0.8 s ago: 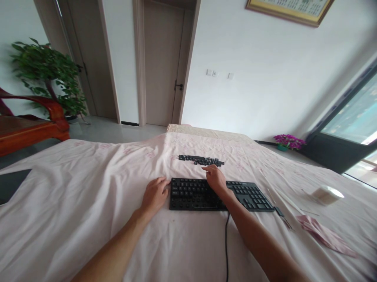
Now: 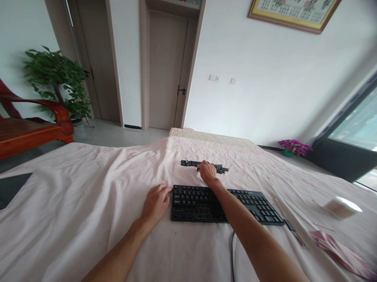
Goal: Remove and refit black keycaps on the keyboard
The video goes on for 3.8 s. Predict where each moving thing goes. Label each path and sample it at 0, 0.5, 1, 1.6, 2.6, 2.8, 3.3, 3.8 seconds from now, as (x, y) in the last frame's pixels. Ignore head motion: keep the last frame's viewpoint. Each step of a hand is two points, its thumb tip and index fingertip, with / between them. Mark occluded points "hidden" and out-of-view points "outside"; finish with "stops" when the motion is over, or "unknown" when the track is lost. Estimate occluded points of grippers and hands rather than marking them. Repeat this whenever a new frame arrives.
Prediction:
black keycap: (199, 169) (196, 178) (202, 178) (205, 195) (199, 203) (199, 203) hidden hidden
right hand: (200, 168)/(199, 170) (198, 177)/(197, 176) (204, 177)/(202, 177) (207, 195)/(203, 191) (200, 206)/(201, 208) (202, 206)/(201, 208) (207, 212)/(198, 208) (212, 176)/(207, 174)

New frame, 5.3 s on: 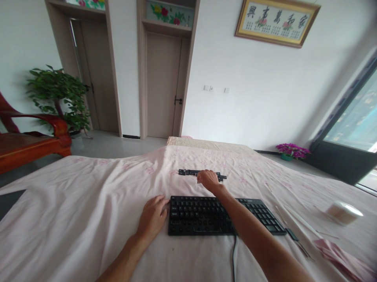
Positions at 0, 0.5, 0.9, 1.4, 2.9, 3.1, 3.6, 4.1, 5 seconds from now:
black keycap: (199, 180) (197, 189) (200, 189) (203, 216) hidden hidden hidden hidden hidden
left hand: (164, 208)/(169, 201) (163, 209)/(169, 201) (164, 209)/(169, 201) (164, 209)/(169, 201) (165, 213)/(169, 203) (159, 223)/(163, 209) (139, 231)/(138, 214) (136, 230)/(137, 215) (135, 230)/(134, 216)
right hand: (199, 181)/(199, 181) (200, 189)/(196, 186) (202, 191)/(199, 190) (205, 216)/(200, 214) (239, 240)/(223, 226) (236, 237)/(223, 225) (231, 240)/(221, 232) (228, 241)/(219, 235) (228, 239)/(218, 234)

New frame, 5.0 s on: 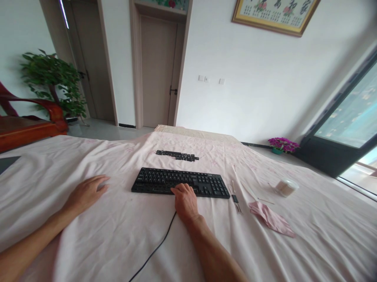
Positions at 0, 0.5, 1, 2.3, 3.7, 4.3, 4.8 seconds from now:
black keyboard: (181, 183) (181, 183) (181, 183) (181, 183) (163, 183) (161, 181) (161, 181)
black keycap: hidden hidden hidden (174, 152) (174, 153) (164, 161) (161, 159)
left hand: (107, 185)/(109, 178) (107, 185)/(109, 178) (108, 184)/(111, 177) (109, 183)/(115, 177) (130, 166)/(136, 167) (134, 171)/(136, 168) (131, 168)/(136, 168)
right hand: (177, 194)/(170, 191) (179, 194)/(171, 190) (179, 194)/(171, 190) (174, 191)/(170, 193) (177, 153)/(176, 157) (166, 162)/(166, 162) (162, 161)/(162, 160)

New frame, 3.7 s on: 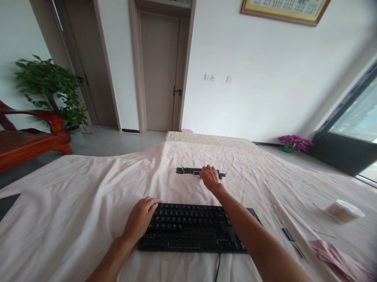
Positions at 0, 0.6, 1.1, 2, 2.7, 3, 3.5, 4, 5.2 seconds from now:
black keycap: (201, 175) (192, 187) (192, 190) (183, 228) (183, 228) hidden hidden hidden hidden
black keycap: hidden hidden hidden hidden hidden hidden (204, 178) (204, 178) (198, 188)
left hand: (156, 203)/(162, 201) (163, 212)/(162, 204) (158, 206)/(162, 203) stops
right hand: (203, 175)/(202, 179) (192, 188)/(192, 186) (193, 192)/(191, 188) (186, 230)/(182, 225) (186, 230)/(184, 231) (190, 234)/(182, 227) (193, 237)/(182, 229) (214, 186)/(208, 181) (199, 189)/(199, 189)

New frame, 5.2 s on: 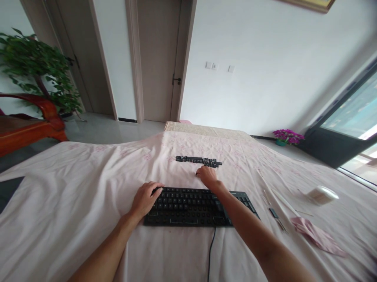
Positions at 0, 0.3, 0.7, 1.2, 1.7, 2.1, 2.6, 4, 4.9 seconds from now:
black keycap: (197, 174) (197, 174) (194, 202) (191, 205) hidden hidden hidden hidden hidden
right hand: (198, 175)/(198, 175) (199, 175)/(198, 175) (197, 204)/(193, 199) (192, 210)/(190, 205) (193, 209)/(190, 206) (197, 210)/(189, 207) (195, 211)/(190, 201) (192, 211)/(191, 210) (195, 208)/(192, 206)

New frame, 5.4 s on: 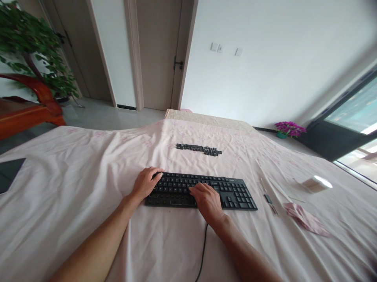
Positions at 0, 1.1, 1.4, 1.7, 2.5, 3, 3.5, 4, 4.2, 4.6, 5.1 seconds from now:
black keycap: hidden (208, 152) (208, 152) (208, 152) (202, 154) (201, 156) (199, 175) (197, 176) (197, 176) hidden hidden
left hand: (161, 174)/(164, 172) (165, 174)/(169, 170) (169, 166)/(171, 161) (167, 161)/(170, 156) (164, 159)/(167, 158) stops
right hand: (192, 193)/(189, 192) (203, 208)/(201, 186) (203, 192)/(202, 177) (213, 154)/(211, 152) (203, 155)/(203, 155) (202, 157)/(200, 157) (199, 178)/(197, 175) (197, 179)/(195, 178) (197, 179)/(195, 178) (197, 179)/(196, 179) (203, 182)/(195, 179)

